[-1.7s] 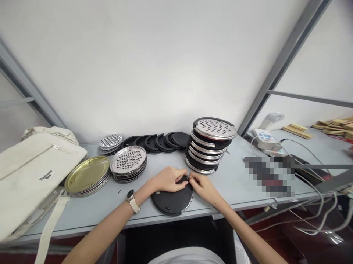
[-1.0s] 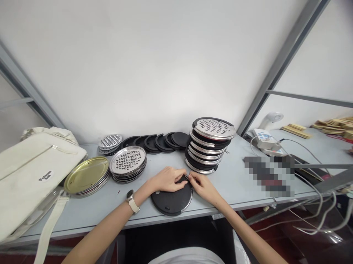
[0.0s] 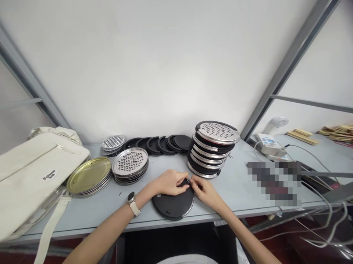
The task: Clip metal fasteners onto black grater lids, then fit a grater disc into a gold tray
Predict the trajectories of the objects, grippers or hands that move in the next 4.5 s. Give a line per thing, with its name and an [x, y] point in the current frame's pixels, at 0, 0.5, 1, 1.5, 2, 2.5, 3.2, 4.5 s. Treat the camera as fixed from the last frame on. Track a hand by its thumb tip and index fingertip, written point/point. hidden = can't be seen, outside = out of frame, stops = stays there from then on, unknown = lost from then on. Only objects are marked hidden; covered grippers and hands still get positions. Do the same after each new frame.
round black lid with metal rim: [173, 199] [173, 200] [173, 199] [173, 199] [169, 191] [169, 191] [170, 198] [170, 197]
left hand: [187, 187]/[181, 185] [186, 188]/[181, 185] [186, 188]/[181, 185] [186, 188]/[181, 184] [181, 181]/[184, 183] [183, 179]/[178, 177] [185, 185]/[182, 184] [186, 185]/[187, 176]
right hand: [190, 180]/[196, 189] [190, 181]/[195, 189] [190, 181]/[195, 189] [190, 180]/[194, 188] [191, 178]/[195, 186] [192, 177]/[196, 186] [189, 179]/[191, 187] [189, 181]/[188, 186]

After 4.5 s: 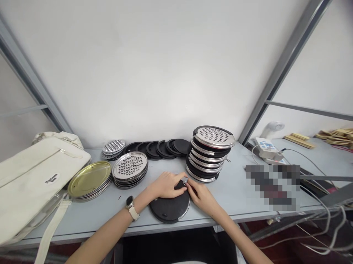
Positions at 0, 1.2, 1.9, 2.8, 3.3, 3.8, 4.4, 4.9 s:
round black lid with metal rim: [169, 201] [170, 201] [169, 200] [170, 200] [170, 200] [170, 199] [170, 199] [168, 193]
left hand: [185, 189]/[186, 180] [185, 189]/[184, 184] [185, 189]/[185, 182] [185, 190]/[182, 185] [185, 189]/[183, 185] [185, 189]/[185, 184] [185, 189]/[184, 184] [181, 181]/[181, 178]
right hand: [188, 185]/[187, 190] [188, 185]/[189, 191] [189, 184]/[191, 190] [189, 185]/[190, 190] [189, 184]/[190, 190] [189, 186]/[190, 192] [189, 188]/[189, 194] [189, 188]/[192, 195]

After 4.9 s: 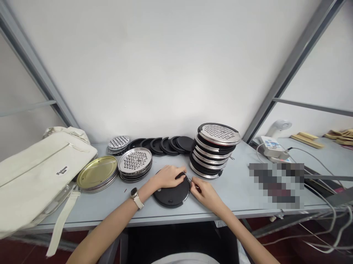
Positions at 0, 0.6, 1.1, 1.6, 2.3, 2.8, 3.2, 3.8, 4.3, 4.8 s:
left hand: [184, 177]/[184, 174] [184, 185]/[182, 184] [184, 185]/[180, 184] [185, 183]/[181, 183] [183, 177]/[180, 178] [183, 179]/[179, 179] [186, 186]/[183, 186] [186, 184]/[180, 183] stops

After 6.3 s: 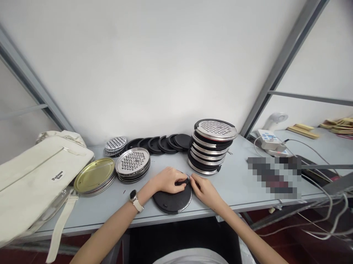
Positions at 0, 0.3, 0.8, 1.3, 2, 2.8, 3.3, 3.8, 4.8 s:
round black lid with metal rim: [173, 193] [172, 193] [170, 181] [171, 188] [172, 192] [171, 186] [171, 191] stops
left hand: [184, 185]/[179, 185] [184, 185]/[178, 185] [180, 171]/[177, 173] [183, 179]/[178, 180] [185, 183]/[186, 176] [183, 177]/[180, 173] [184, 183]/[180, 184] [185, 184]/[176, 185] [185, 184]/[176, 184]
right hand: [191, 179]/[193, 187] [190, 181]/[194, 190] [190, 187]/[194, 194] [191, 179]/[193, 187] [190, 182]/[193, 189] [190, 181]/[194, 189] [190, 179]/[192, 186] [190, 182]/[195, 191] [190, 182]/[194, 190]

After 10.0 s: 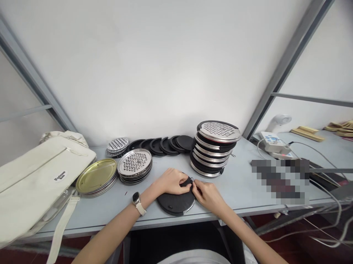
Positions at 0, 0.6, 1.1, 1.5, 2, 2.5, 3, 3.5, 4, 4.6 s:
left hand: [189, 186]/[180, 185] [189, 186]/[181, 186] [189, 186]/[181, 186] [189, 187]/[181, 186] [186, 179]/[180, 179] [188, 186]/[184, 187] [188, 186]/[189, 179] [188, 187]/[190, 183] stops

